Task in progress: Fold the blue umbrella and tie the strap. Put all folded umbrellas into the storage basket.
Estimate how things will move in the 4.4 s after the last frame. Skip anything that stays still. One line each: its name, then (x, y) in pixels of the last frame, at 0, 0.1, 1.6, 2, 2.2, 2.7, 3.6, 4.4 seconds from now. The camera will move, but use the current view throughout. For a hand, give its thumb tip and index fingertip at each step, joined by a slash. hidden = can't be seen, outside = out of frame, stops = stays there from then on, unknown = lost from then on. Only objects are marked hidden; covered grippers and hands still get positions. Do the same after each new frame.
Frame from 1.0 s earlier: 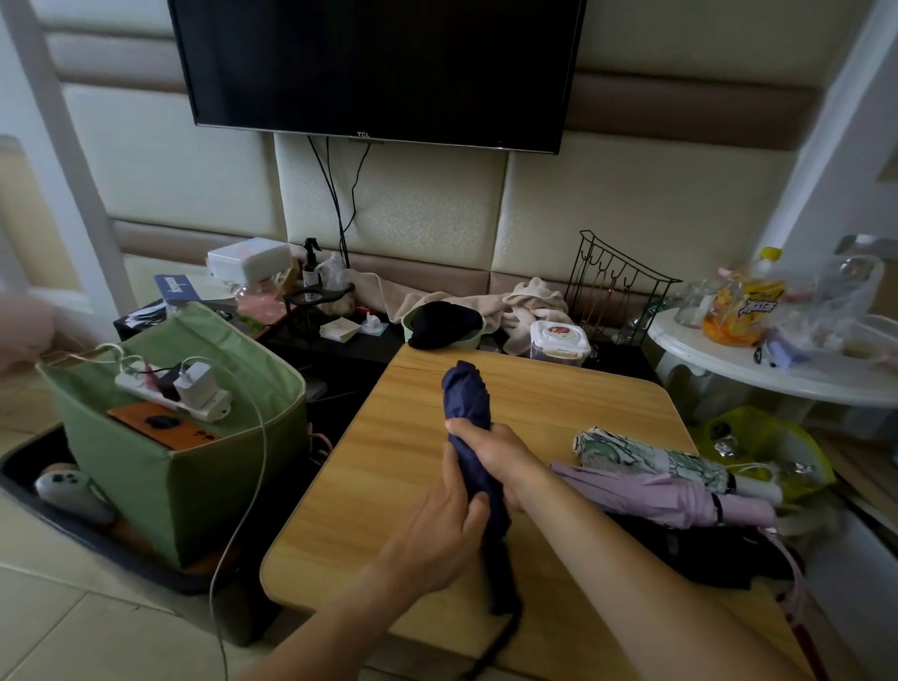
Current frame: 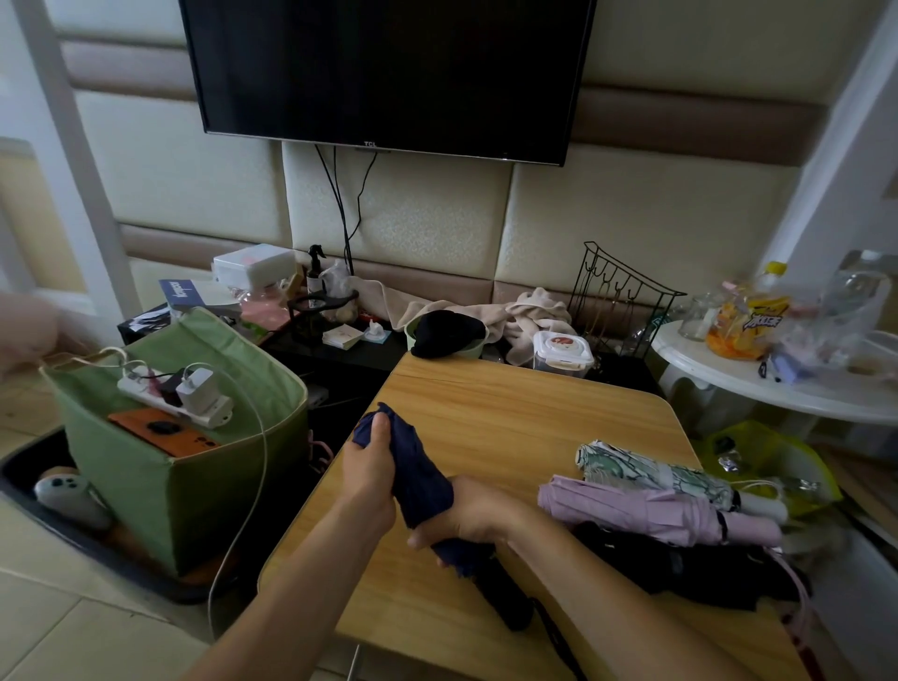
navy blue folding umbrella: (422, 491) (418, 486) (413, 505) (417, 483) (447, 471) (631, 481) (643, 522) (575, 505)
bunch of folded umbrellas (leaf-print, lilac, grey, black): (659, 515) (659, 515) (659, 515) (659, 515) (659, 515) (659, 515) (680, 509) (674, 558)
left hand: (381, 414)/(385, 428) (371, 413)/(371, 431) (382, 405)/(373, 418) (372, 410)/(366, 402) (373, 425)/(378, 410) (682, 590)/(678, 617) (708, 512)/(669, 548) (593, 491)/(592, 511)
right hand: (412, 545)/(422, 529) (427, 538)/(429, 529) (384, 533)/(393, 527) (418, 538)/(423, 473) (460, 521)/(458, 457) (644, 530)/(652, 466) (663, 468)/(685, 466) (670, 517)/(678, 525)

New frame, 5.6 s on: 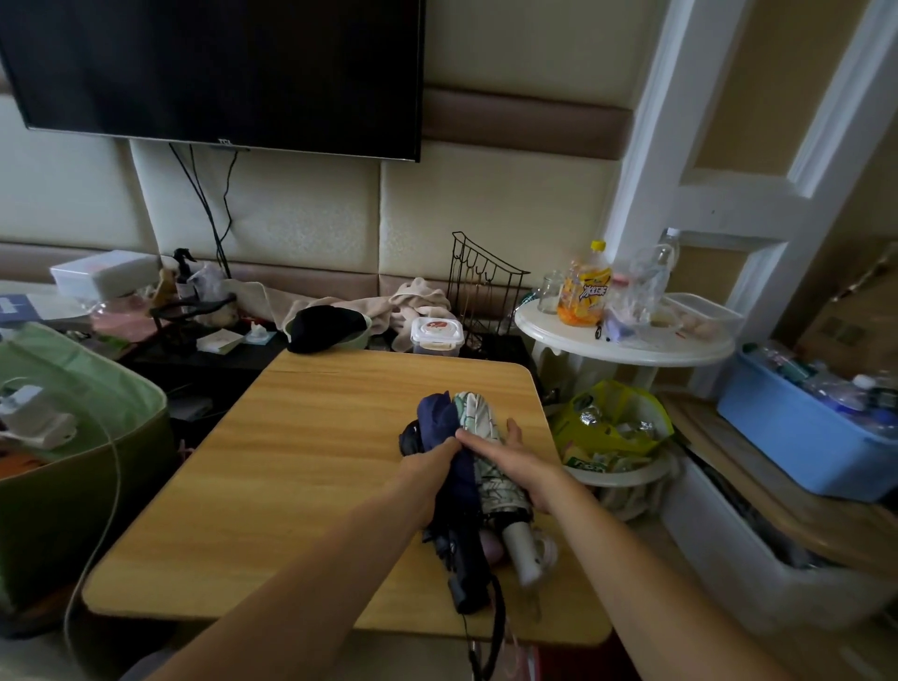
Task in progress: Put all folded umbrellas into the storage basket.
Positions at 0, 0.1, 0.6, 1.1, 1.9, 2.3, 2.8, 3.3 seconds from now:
navy blue folding umbrella: (452, 477) (454, 475) (456, 472) (555, 491) (692, 640) (595, 635) (573, 657) (567, 644)
bunch of folded umbrellas (leaf-print, lilac, grey, black): (485, 484) (486, 482) (493, 482) (605, 515) (748, 665) (633, 652) (607, 663) (598, 660)
left hand: (467, 438)/(460, 460) (469, 437)/(450, 457) (479, 438)/(431, 452) (576, 473)/(539, 477) (708, 624)/(655, 609) (605, 623)/(564, 613) (587, 640)/(546, 633) (582, 674)/(545, 625)
right hand: (453, 432)/(504, 420) (455, 436)/(485, 439) (466, 454)/(469, 464) (572, 489)/(576, 477) (710, 635)/(707, 634) (608, 634)/(604, 626) (585, 645)/(582, 652) (577, 639)/(595, 638)

